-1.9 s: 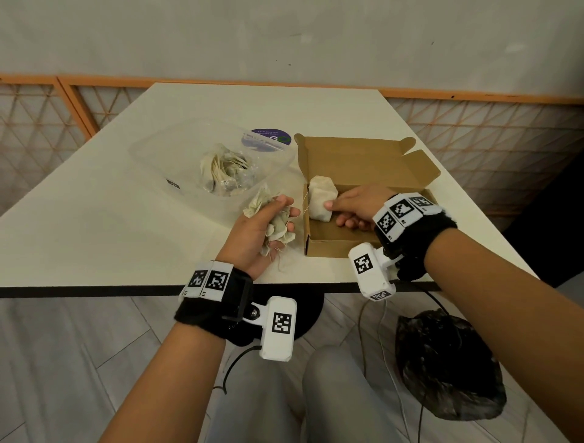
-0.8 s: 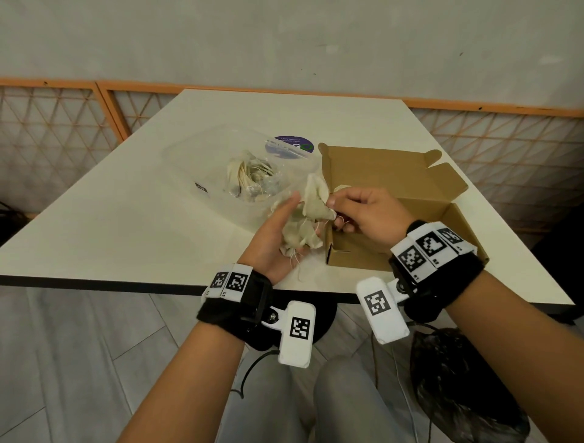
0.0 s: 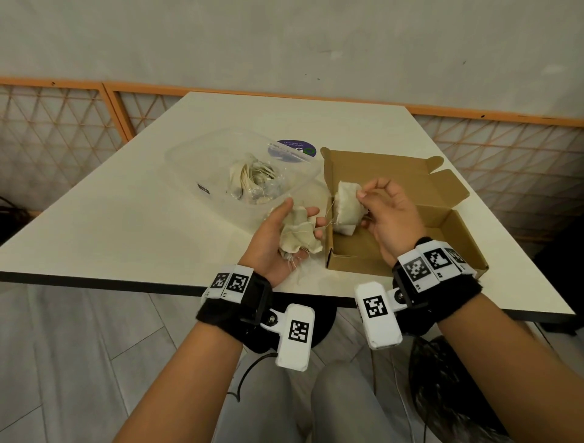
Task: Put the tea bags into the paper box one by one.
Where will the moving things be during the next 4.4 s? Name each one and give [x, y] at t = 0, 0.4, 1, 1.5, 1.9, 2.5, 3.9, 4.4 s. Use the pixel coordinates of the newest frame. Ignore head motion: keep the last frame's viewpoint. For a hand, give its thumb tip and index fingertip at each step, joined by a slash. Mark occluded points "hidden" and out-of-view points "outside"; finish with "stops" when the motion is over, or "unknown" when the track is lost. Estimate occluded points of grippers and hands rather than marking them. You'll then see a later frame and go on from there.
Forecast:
handful of tea bags: [298, 234] [301, 236] [293, 249] [291, 241] [293, 235] [286, 221] [301, 222] [304, 224]
white tea bag: [347, 204] [333, 167] [305, 233] [308, 247] [320, 213] [321, 215] [381, 216] [381, 216]
left hand: [291, 198]/[318, 211] [290, 197]/[322, 214] [286, 195]/[327, 208] [286, 196]/[315, 217] [301, 206]/[316, 208] [316, 213]/[315, 209] [331, 222]/[326, 219] [330, 232]/[327, 222]
right hand: [358, 194]/[363, 191] [334, 182]/[321, 174] [309, 230]/[290, 193] [296, 241]/[290, 221] [332, 207]/[329, 200] [338, 203]/[333, 206] [382, 200]/[381, 203] [378, 235]/[387, 227]

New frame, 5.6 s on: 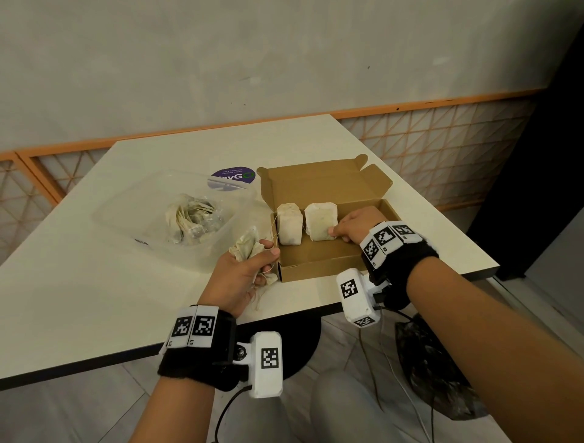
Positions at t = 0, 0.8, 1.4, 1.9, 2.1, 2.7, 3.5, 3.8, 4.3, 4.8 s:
handful of tea bags: [250, 251] [245, 260] [245, 270] [236, 254] [236, 253] [236, 253] [241, 261] [253, 236] [262, 233] [264, 226]
white tea bag: [320, 221] [311, 227] [307, 220] [302, 214] [302, 214] [302, 214] [302, 214] [302, 214] hidden hidden
white tea bag: hidden hidden [245, 246] [295, 199] [309, 231] [314, 227] [311, 228] [310, 243] stops
left hand: [278, 250]/[272, 244] [242, 234]/[260, 238] [240, 225]/[264, 228] [249, 237]/[257, 237] [250, 237]/[257, 238] [252, 238]/[260, 238] [238, 229]/[257, 236] [250, 205]/[265, 206] [272, 221]/[283, 208] [278, 217]/[287, 200]
right hand: [325, 232]/[337, 236] [306, 207]/[311, 207] [246, 233]/[248, 238] [297, 188]/[299, 194] [310, 219]/[312, 221] [329, 232]/[342, 234] [317, 217]/[334, 221] [297, 265]/[301, 273] [283, 234]/[289, 236] [292, 234]/[291, 235]

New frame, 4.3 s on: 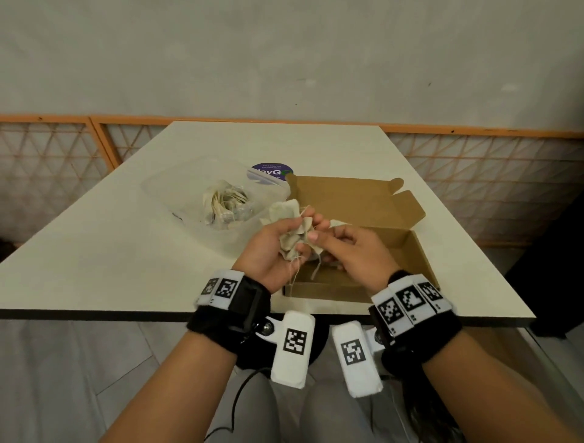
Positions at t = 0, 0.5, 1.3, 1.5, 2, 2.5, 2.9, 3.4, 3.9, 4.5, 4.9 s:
handful of tea bags: [290, 230] [293, 224] [309, 219] [291, 209] [296, 216] [318, 210] [301, 198] [276, 209] [256, 216] [249, 236] [263, 231]
white tea bag: hidden [323, 227] [361, 205] [365, 212] [340, 228] [339, 232] [332, 233] [322, 213] [312, 226] [304, 251] [304, 251]
white tea bag: hidden hidden [338, 229] [313, 219] [316, 258] [317, 253] [319, 248] [318, 232] hidden hidden hidden
left hand: [302, 220]/[315, 210] [309, 219]/[321, 204] [336, 221]/[330, 222] [314, 213]/[308, 211] [316, 243]/[324, 242] [326, 242]/[332, 218] [326, 219]/[323, 210] [308, 216]/[306, 206] [287, 215]/[290, 216] [274, 233]/[274, 233] [289, 234]/[287, 243]
right hand: [310, 235]/[315, 239] [319, 238]/[318, 238] [350, 217]/[351, 212] [351, 223]/[357, 214] [341, 231]/[337, 233] [323, 249]/[318, 247] [327, 242]/[322, 237] [325, 221]/[326, 215] [315, 226]/[319, 225] [329, 228]/[327, 226] [340, 259]/[338, 255]

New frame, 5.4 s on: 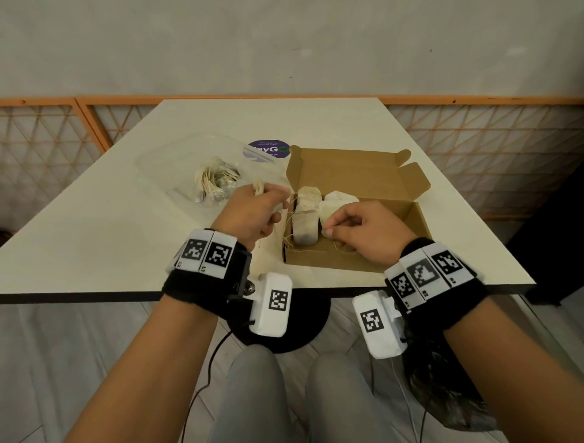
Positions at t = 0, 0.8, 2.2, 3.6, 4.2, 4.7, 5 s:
handful of tea bags: [259, 189] [266, 189] [300, 184] [262, 184] [272, 198] [266, 207] [265, 209]
white tea bag: [305, 227] [306, 217] [348, 202] [369, 208] stops
white tea bag: hidden hidden [310, 226] [296, 222] [308, 205] [315, 233] [308, 220]
left hand: [287, 193]/[289, 195] [284, 185]/[293, 193] [329, 190]/[327, 194] [290, 182]/[295, 179] [305, 204]/[300, 207] [297, 222]/[292, 204] [295, 221]/[293, 206]
right hand: [326, 230]/[322, 230] [315, 219]/[309, 204] [345, 199]/[345, 195] [305, 240]/[297, 242] [309, 198]/[314, 183] [320, 224]/[318, 221] [318, 209]/[317, 212]

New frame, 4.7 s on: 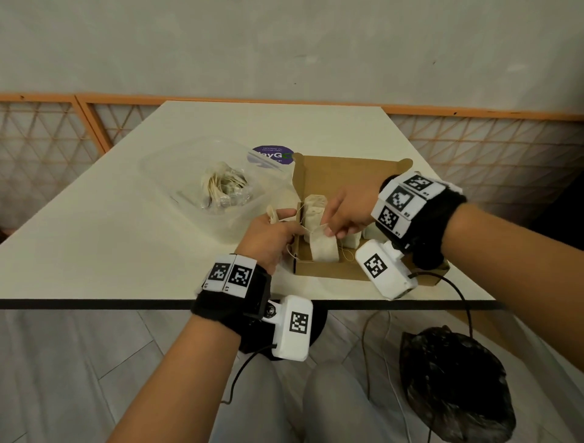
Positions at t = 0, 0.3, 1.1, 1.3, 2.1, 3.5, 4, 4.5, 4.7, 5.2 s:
white tea bag: [323, 244] [316, 230] [320, 234] stops
white tea bag: hidden hidden [294, 208] [302, 204] [342, 194] [351, 225] [339, 243] [338, 244] [340, 242] [318, 246]
left hand: [304, 231]/[300, 213] [302, 230]/[301, 215] [290, 179]/[315, 179] [303, 175]/[326, 178] [332, 185]/[335, 188] [301, 218]/[310, 212] [306, 211]/[307, 199] [310, 210]/[301, 224] [333, 199]/[327, 214] [306, 235]/[298, 224]
right hand: [328, 234]/[325, 231] [326, 219]/[324, 221] [295, 210]/[305, 208] [297, 218]/[302, 196] [355, 192]/[358, 186] [354, 217]/[353, 213] [342, 242]/[344, 238] [343, 243]/[343, 238] [345, 239]/[345, 236] [326, 241]/[323, 231]

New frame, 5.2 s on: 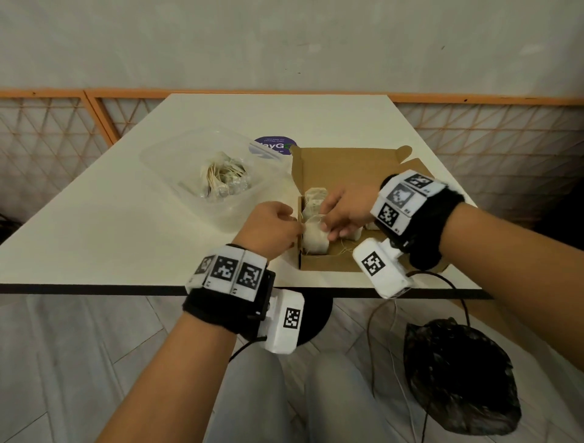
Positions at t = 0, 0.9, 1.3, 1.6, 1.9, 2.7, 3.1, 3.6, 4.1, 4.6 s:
white tea bag: [316, 235] [334, 228] [318, 225] [316, 226] [315, 220] [315, 219] [310, 224] stops
clump of tea bags with strings: [224, 175] [224, 175] [224, 175] [224, 175] [224, 175] [224, 175] [224, 175] [224, 175] [239, 189] [244, 181]
left hand: [302, 224]/[295, 213] [303, 219]/[298, 195] [305, 229]/[299, 213] [313, 225]/[299, 212] [304, 229]/[299, 214] [303, 228]/[303, 215] [282, 187]/[286, 178] [192, 163]/[195, 155] [227, 190]/[230, 179] [238, 196]/[227, 184]
right hand: [322, 230]/[320, 220] [343, 223]/[340, 215] [319, 215]/[322, 216] [321, 233]/[315, 230] [307, 258]/[306, 239] [313, 221]/[319, 200] [314, 176]/[300, 164] [254, 196]/[252, 200] [249, 182]/[257, 181] [244, 174]/[248, 165]

